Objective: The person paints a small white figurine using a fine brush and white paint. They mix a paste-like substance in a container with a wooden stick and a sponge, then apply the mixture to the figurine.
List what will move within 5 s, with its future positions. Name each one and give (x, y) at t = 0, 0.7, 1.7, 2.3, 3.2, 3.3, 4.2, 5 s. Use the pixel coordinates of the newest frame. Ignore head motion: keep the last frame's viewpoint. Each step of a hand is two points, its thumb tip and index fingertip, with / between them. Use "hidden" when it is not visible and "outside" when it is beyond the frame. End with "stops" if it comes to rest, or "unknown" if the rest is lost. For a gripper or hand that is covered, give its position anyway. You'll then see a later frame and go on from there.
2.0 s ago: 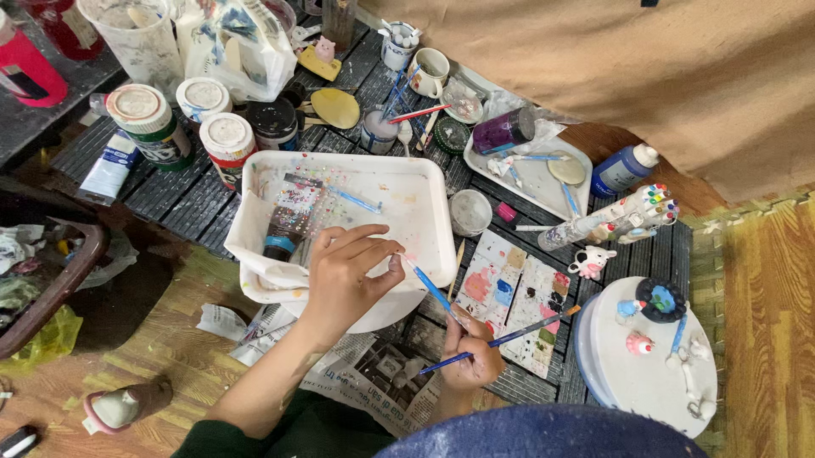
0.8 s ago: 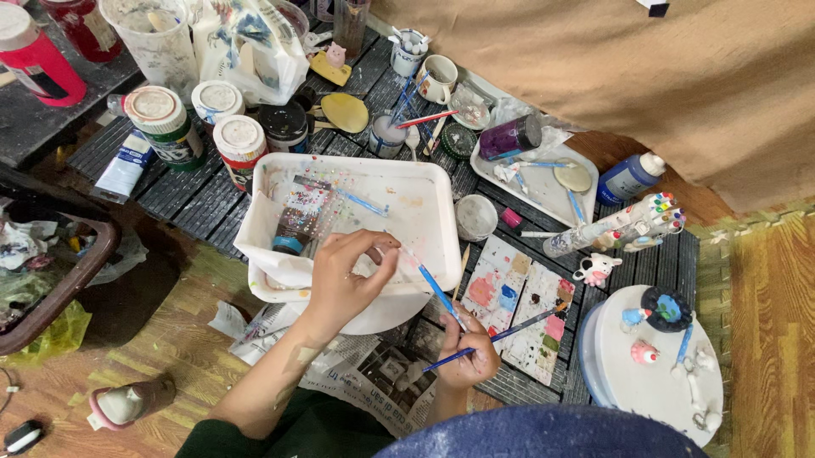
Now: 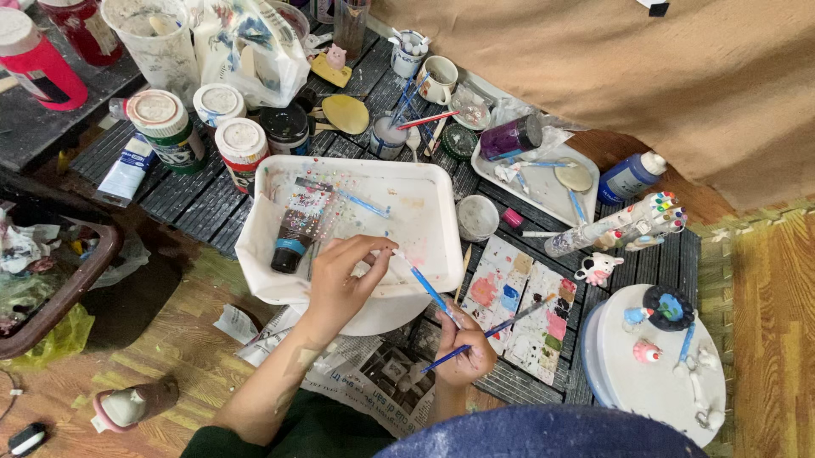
light blue sculpting tool with white tips: (429, 289) (423, 290) (410, 294) (423, 289) (410, 293) (412, 292) (425, 287) (426, 299)
dark blue paintbrush: (490, 332) (483, 327) (473, 339) (470, 329) (466, 334) (468, 332) (477, 327) (474, 327)
left hand: (389, 254)/(391, 246) (382, 278)/(378, 265) (378, 260)/(370, 267) (373, 265)/(371, 261) (375, 263)/(377, 255) (375, 261)/(378, 254) (369, 255)/(363, 243) (392, 280)/(389, 264)
right hand: (447, 313)/(454, 336) (442, 314)/(452, 337) (427, 318)/(436, 343) (446, 318)/(447, 341) (436, 317)/(442, 343) (439, 317)/(445, 343) (449, 313)/(454, 338) (458, 316)/(459, 339)

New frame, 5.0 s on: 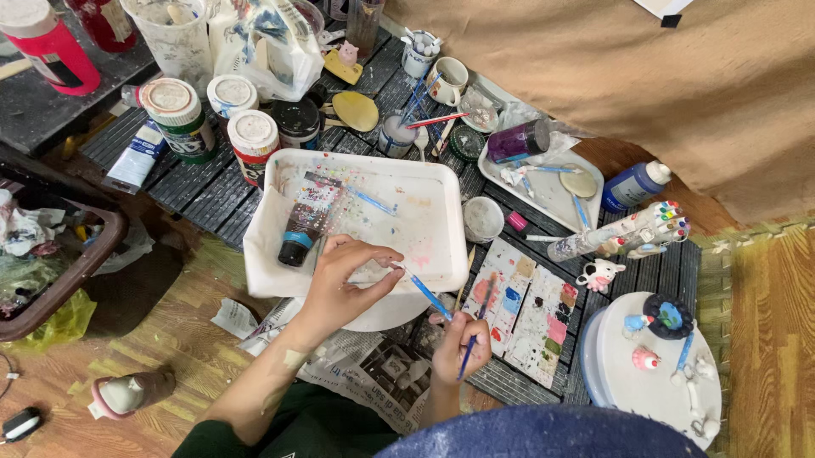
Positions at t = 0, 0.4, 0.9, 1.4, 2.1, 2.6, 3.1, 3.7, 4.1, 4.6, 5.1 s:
left hand: (399, 276)/(397, 260) (390, 268)/(388, 259) (385, 262)/(384, 260) (384, 269)/(385, 233) (390, 283)/(373, 268) (393, 275)/(387, 236) (374, 261)/(377, 248) (401, 274)/(402, 253) (399, 276)/(400, 251) (395, 277)/(397, 257) (396, 280)/(397, 265)
right hand: (460, 315)/(460, 338) (444, 315)/(448, 338) (445, 315)/(447, 336) (444, 312)/(449, 333) (440, 309)/(442, 333) (447, 315)/(450, 337) (444, 313)/(454, 333) (438, 314)/(452, 333) (434, 314)/(449, 334) stops

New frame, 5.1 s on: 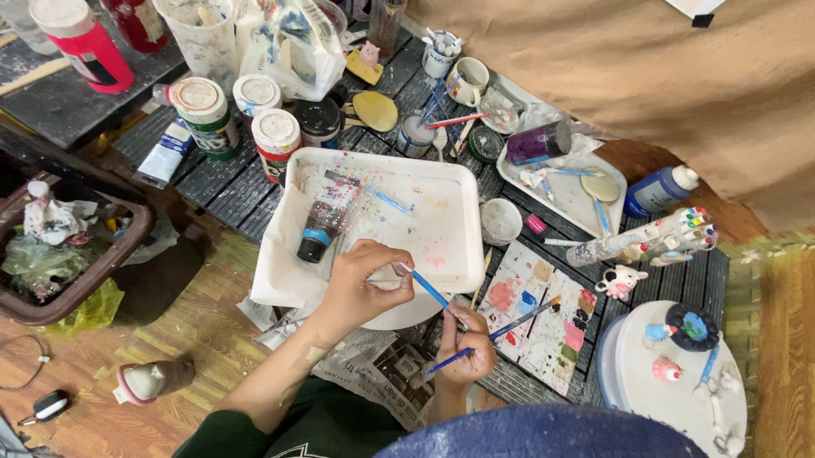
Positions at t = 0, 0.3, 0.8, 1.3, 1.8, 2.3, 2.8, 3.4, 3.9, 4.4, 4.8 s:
light blue sculpting tool with white tips: (430, 290) (431, 289) (428, 293) (434, 292) (438, 294) (440, 294) (397, 290) (384, 276) (452, 220) (440, 230) (443, 232)
dark blue paintbrush: (494, 336) (495, 334) (492, 335) (494, 332) (497, 338) (497, 334) (465, 310) (467, 309) (506, 266) (501, 265) (489, 257)
left hand: (408, 281)/(410, 266) (407, 281)/(410, 265) (405, 276)/(407, 269) (395, 271)/(405, 259) (401, 273)/(406, 256) (402, 270)/(410, 262) (361, 281)/(364, 274) (336, 250)/(344, 249) (379, 274)/(382, 255) (376, 304)/(384, 287) (355, 272)/(354, 262)
right hand: (445, 311)/(460, 339) (448, 310)/(461, 338) (446, 312)/(459, 340) (454, 316)/(465, 338) (455, 318)/(469, 341) (457, 316)/(471, 339) (421, 309)/(438, 327) (424, 307)/(441, 324) (472, 259)/(486, 268) (461, 263)/(472, 262) (442, 269)/(454, 252)

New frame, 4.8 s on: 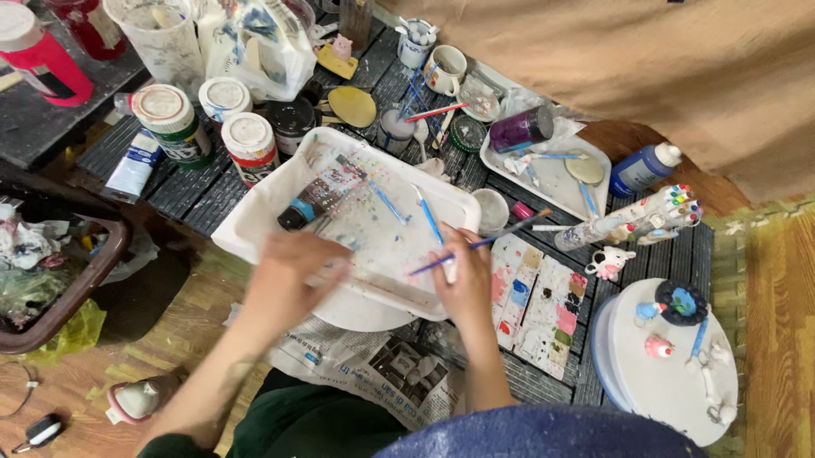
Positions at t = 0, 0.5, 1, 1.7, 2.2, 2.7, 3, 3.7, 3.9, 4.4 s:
light blue sculpting tool with white tips: (432, 221) (437, 218) (437, 218) (423, 198) (401, 173) (362, 171) (369, 161) (336, 211) (340, 196) (322, 184)
dark blue paintbrush: (479, 243) (517, 280) (509, 204) (493, 209) stops
large paint-stained white tray: (359, 221) (379, 216) stops
black paint tube: (320, 193) (320, 193) (320, 193) (311, 207) (294, 192) (274, 191) (221, 193) (254, 210) (256, 212) (268, 211)
clear rhinestone sticker sheet: (340, 187) (340, 187) (340, 187) (330, 174) (276, 171) (246, 161) (182, 162) (221, 180) (224, 180) (241, 179)
white paper tissue: (255, 216) (255, 216) (255, 216) (237, 257) (297, 254) (290, 247) (253, 250) (273, 261) stops
left hand: (346, 268)/(344, 257) (468, 339)/(460, 345) (354, 283)/(357, 268) (323, 222)/(305, 203) (276, 215)/(274, 201) (262, 216)/(258, 199) (214, 220)/(211, 202) (242, 234)/(242, 218) (245, 235)/(243, 218) (257, 236)/(252, 218)
right hand: (434, 258)/(445, 240) (482, 316)/(497, 303) (497, 232)/(507, 228) (440, 208)/(452, 195) (392, 194)/(403, 188) (358, 201)/(377, 178) (377, 189)/(378, 165) (348, 224)/(348, 208) (346, 208)/(352, 195) (316, 202)/(323, 196)

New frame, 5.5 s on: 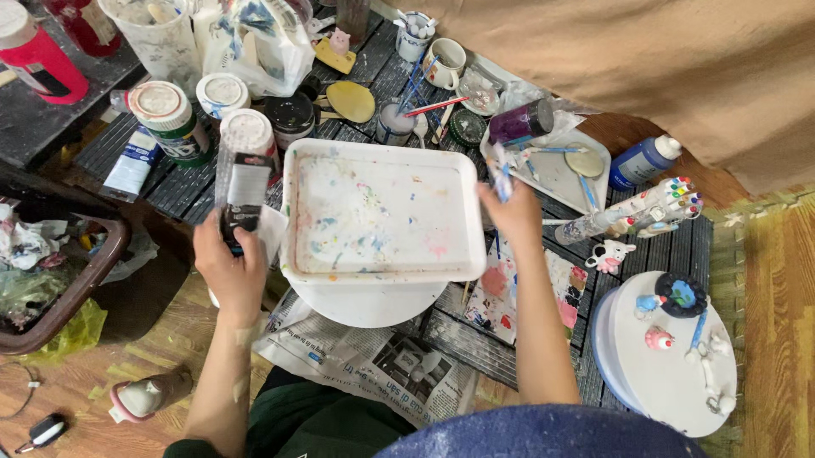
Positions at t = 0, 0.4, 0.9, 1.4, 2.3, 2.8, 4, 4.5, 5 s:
light blue sculpting tool with white tips: (502, 178) (503, 203) (539, 337) outside (523, 298) (487, 243) hidden (398, 253) (398, 253)
large paint-stained white tray: (383, 211) (387, 207) (427, 249) (423, 318) (417, 213) (372, 230) stops
black paint tube: (243, 200) (251, 187) (239, 183) (257, 182) (192, 182) (189, 177) (380, 204) (446, 190) (362, 205)
clear rhinestone sticker sheet: (232, 159) (237, 145) (203, 154) (239, 141) (135, 155) (138, 139) (398, 142) (437, 141) (355, 138)
white paper tissue: (270, 235) (267, 215) (275, 222) (290, 211) (243, 227) (240, 219) (278, 253) (331, 255) (320, 210)
thin light blue sculpting tool: (497, 186) (495, 211) hidden hidden hidden (479, 239) hidden (416, 238) (416, 238)
left hand: (238, 230)/(223, 207) (246, 217)/(229, 194) (232, 215)/(217, 189) (254, 214)/(237, 192) (195, 223)/(173, 203) (184, 214)/(167, 190) (353, 224)/(360, 203) (342, 278)/(340, 251) (304, 213)/(290, 187)
right hand: (479, 188)/(497, 196) (479, 205)/(484, 199) (521, 309)/(528, 296) (508, 387)/(536, 373) (494, 270)/(499, 257) (468, 231)/(483, 235) (382, 203)/(393, 200) (448, 186)/(454, 175) (360, 191)/(364, 179)

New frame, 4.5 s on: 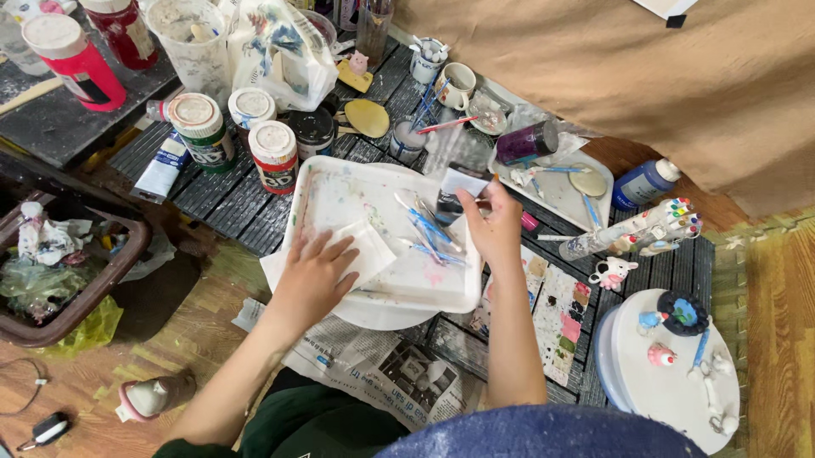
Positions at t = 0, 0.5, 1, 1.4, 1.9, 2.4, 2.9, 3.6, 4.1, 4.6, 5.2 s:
light blue sculpting tool with white tips: (430, 226) (430, 226) (430, 226) (430, 226) (430, 220) (452, 210) (426, 203) stops
dark blue paintbrush: (498, 217) (498, 217) (498, 217) (498, 217) (498, 217) (498, 217) (498, 217) (498, 217) (498, 217) (504, 224) (510, 151)
black paint tube: (457, 196) (377, 208) (340, 203) stops
clear rhinestone sticker sheet: (448, 153) (371, 147) (381, 196) (385, 215) stops
white paper tissue: (344, 256) (334, 213) (326, 225) (316, 227) stops
thin light blue sculpting tool: (427, 242) (427, 242) (427, 242) (427, 242) (422, 236) (447, 226) (429, 218) (442, 228) stops
left hand: (356, 275)/(355, 249) (323, 213)/(311, 188) (376, 243)/(368, 201) (360, 248)/(363, 217) (382, 260)/(381, 241) (396, 257)/(392, 224) (410, 262)/(415, 239) (514, 385)/(543, 330) (445, 319)/(457, 297) (452, 308)/(458, 291) (433, 295)/(439, 265)
right hand: (460, 192)/(465, 181) (376, 194)/(380, 184) (379, 164)/(386, 161) (434, 207)/(441, 204) (434, 255)/(435, 223) (458, 248)/(467, 240) (442, 235)/(450, 211) (561, 320)/(543, 275) (550, 330)/(554, 320) (509, 261)/(519, 256) (553, 170)/(549, 165)

